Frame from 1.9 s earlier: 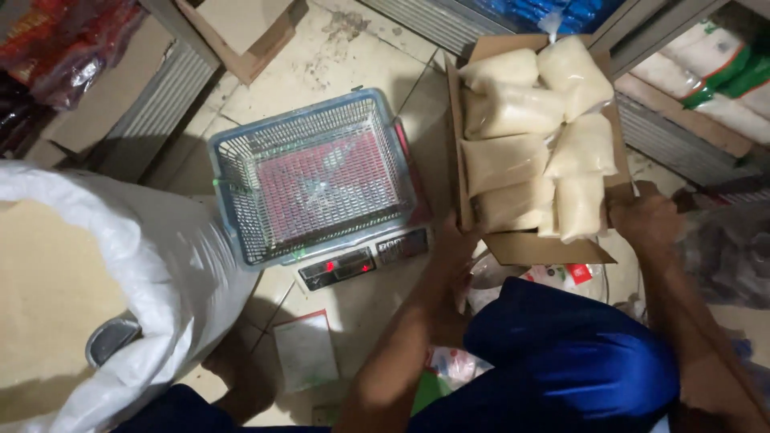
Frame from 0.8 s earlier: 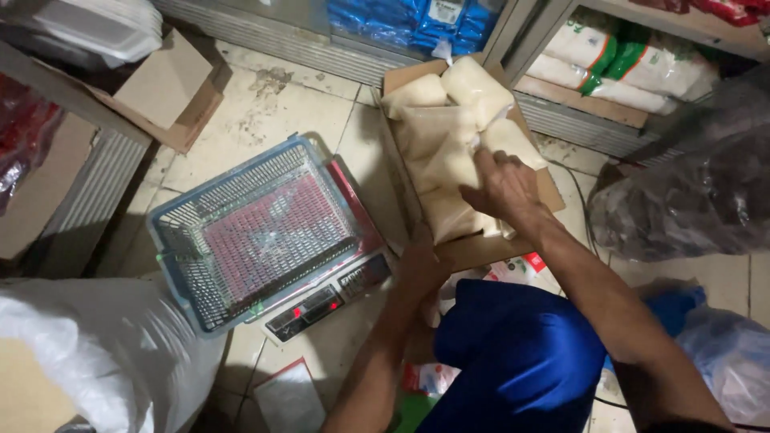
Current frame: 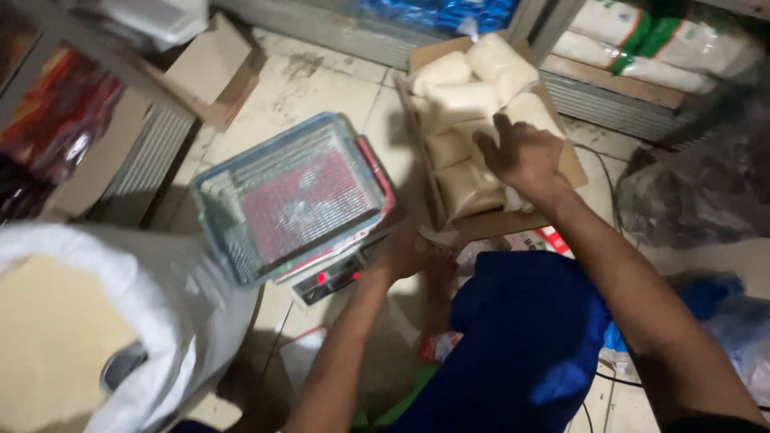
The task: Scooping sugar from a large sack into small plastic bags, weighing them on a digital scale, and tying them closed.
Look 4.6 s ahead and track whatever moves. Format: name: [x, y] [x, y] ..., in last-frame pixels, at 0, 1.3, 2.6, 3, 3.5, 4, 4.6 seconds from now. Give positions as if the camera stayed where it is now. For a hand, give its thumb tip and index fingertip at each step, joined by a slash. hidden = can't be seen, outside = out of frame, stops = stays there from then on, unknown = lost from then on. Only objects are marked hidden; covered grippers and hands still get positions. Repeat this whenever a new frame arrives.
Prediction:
small clear plastic bag: [301, 358] [301, 358] [299, 385] [292, 421] [308, 427] outside [181, 356]
left hand: [425, 248]/[421, 234] [234, 372]/[219, 323] [244, 411]/[236, 382] [308, 424]/[306, 386] [323, 393]/[326, 389] [338, 395]/[333, 374] [153, 341]/[106, 307]
right hand: [478, 138]/[502, 123] [346, 374]/[347, 366] [310, 387]/[300, 391] [298, 396]/[295, 397] [295, 425]/outside outside [142, 317]/[123, 289]

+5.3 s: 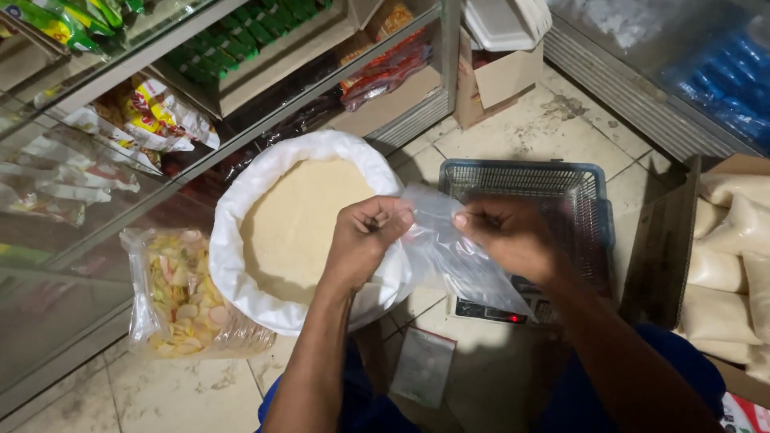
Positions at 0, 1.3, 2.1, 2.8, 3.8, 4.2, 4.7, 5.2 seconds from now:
small clear plastic bag: [451, 250] [443, 216] [439, 208] [459, 226] [419, 216] [429, 231] [221, 207] [208, 236]
left hand: [411, 219]/[410, 211] [434, 226]/[410, 219] [412, 212]/[411, 204] [435, 198]/[439, 216] [402, 226]/[380, 199] [417, 242]/[419, 219] [193, 234]/[177, 215] [166, 250]/[154, 231]
right hand: [462, 219]/[460, 226] [472, 219]/[464, 212] [482, 201]/[474, 191] [475, 191]/[489, 218] [445, 239]/[445, 248] [450, 241]/[451, 216] [351, 271]/[342, 260] [325, 350]/[322, 332]

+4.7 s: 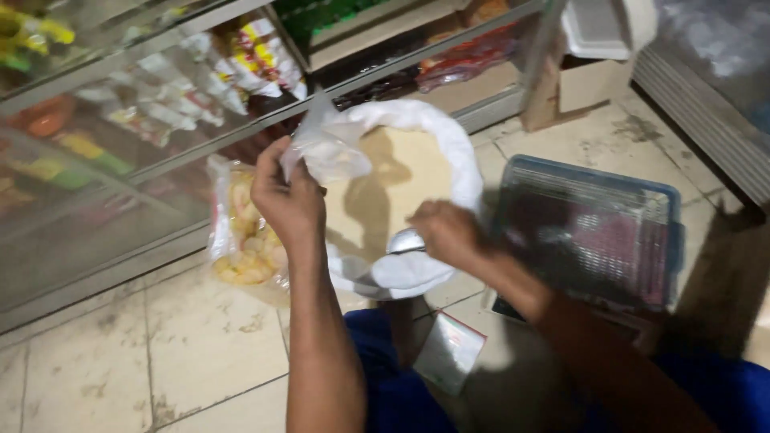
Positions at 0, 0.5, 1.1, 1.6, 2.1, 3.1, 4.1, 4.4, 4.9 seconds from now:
small clear plastic bag: [326, 144] [306, 169] [313, 176] [310, 171] [333, 182] [377, 191] [332, 197] [347, 201] [355, 197]
metal scoop: [405, 242] [405, 242] [402, 243] [398, 206] [393, 220] [426, 156] [404, 157] stops
left hand: [299, 163]/[292, 141] [273, 172]/[266, 152] [282, 176]/[293, 156] [272, 175]/[280, 162] [308, 170]/[306, 179] [359, 174]/[358, 186] [303, 195]/[310, 199] [319, 196]/[328, 200] [326, 183]/[333, 192]
right hand: [420, 236]/[413, 224] [377, 305]/[376, 288] [422, 243]/[403, 236] [419, 196]/[419, 192] [410, 213]/[416, 207] [452, 149]/[455, 147] [437, 133]/[440, 136] [417, 152]/[421, 132] [416, 158]/[429, 146]

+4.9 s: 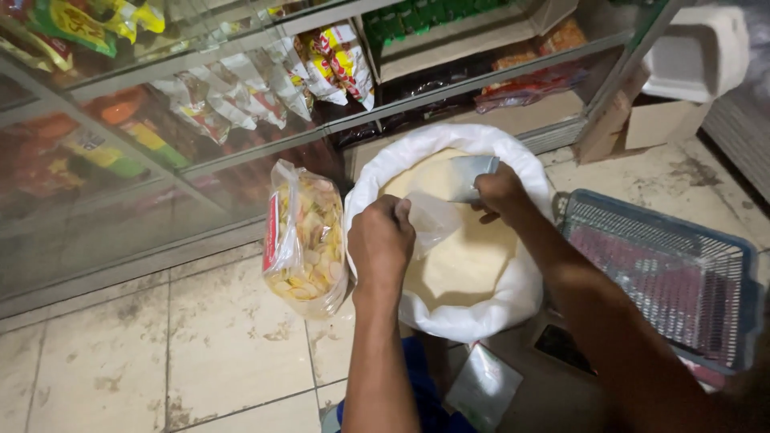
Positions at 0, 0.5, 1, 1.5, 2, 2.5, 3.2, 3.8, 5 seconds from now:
small clear plastic bag: [430, 223] [442, 223] [440, 226] [426, 216] [418, 208] [431, 214] [440, 232] [428, 208] [453, 246]
metal scoop: [460, 179] [479, 167] [441, 185] [474, 189] [453, 253] [508, 192] [435, 193] [460, 234] [485, 184]
left hand: [402, 205]/[405, 214] [411, 200]/[417, 214] [414, 201]/[420, 211] [394, 197]/[399, 202] [385, 186]/[393, 190] [397, 191]/[405, 196] [414, 201]/[422, 208] [396, 189]/[401, 197] [432, 201]/[440, 209]
right hand: [477, 184]/[489, 172] [515, 155]/[512, 142] [478, 168]/[476, 157] [497, 169]/[500, 163] [466, 245]/[463, 241] [525, 186]/[528, 170] [476, 172]/[471, 156] [475, 215]/[476, 212] [519, 168]/[522, 162]

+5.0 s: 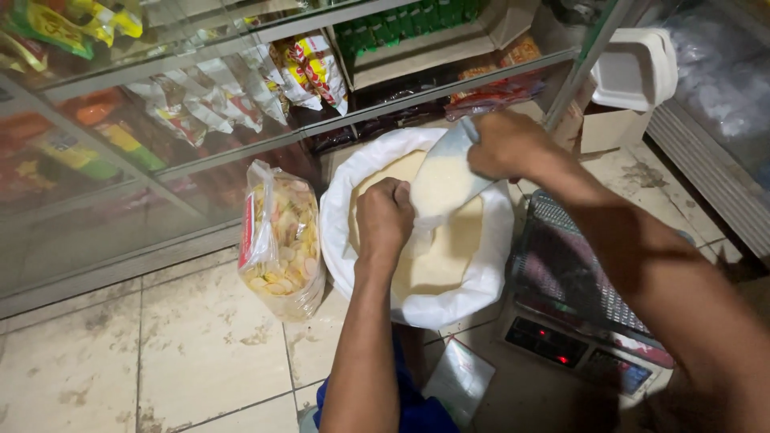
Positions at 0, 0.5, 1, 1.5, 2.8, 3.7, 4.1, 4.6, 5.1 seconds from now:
small clear plastic bag: [422, 229] [412, 208] [396, 190] [395, 195] [395, 195] [394, 197] [409, 210] [415, 222] [396, 194]
metal scoop: [450, 172] [435, 156] [424, 244] [426, 237] [454, 179] [433, 228] [457, 165] [414, 176] [437, 224]
left hand: [402, 187]/[409, 194] [382, 186]/[388, 194] [363, 174]/[369, 179] [363, 173]/[368, 176] [364, 178]/[372, 182] [363, 178]/[370, 178] [382, 181]/[390, 188] [386, 185]/[394, 191] [362, 178]/[370, 179]
right hand: [479, 155]/[482, 151] [472, 145]/[471, 127] [441, 230]/[441, 229] [452, 230]/[461, 232] [478, 162]/[485, 155] [456, 216]/[456, 212] [482, 156]/[481, 147] [445, 159]/[445, 145] [456, 211]/[460, 207]

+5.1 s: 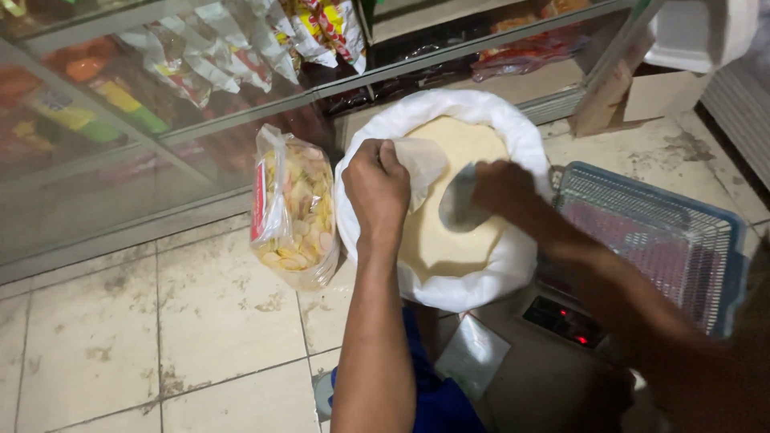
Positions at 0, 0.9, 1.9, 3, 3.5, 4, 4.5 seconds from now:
small clear plastic bag: [421, 167] [426, 172] [425, 171] [433, 180] [445, 209] [431, 177] [426, 171]
metal scoop: [461, 200] [496, 162] [485, 157] [503, 162] [452, 150] [486, 177] [441, 227]
left hand: [384, 147]/[392, 149] [392, 148]/[401, 151] [391, 150]/[399, 154] [401, 152]/[410, 157] [422, 157]/[429, 165] [398, 154]/[407, 159] [394, 151]/[404, 158]
right hand: [484, 186]/[488, 182] [521, 153]/[525, 148] [512, 146]/[522, 133] [527, 159]/[530, 149] [486, 131]/[490, 127] [514, 158]/[522, 154] [458, 224]/[457, 220]

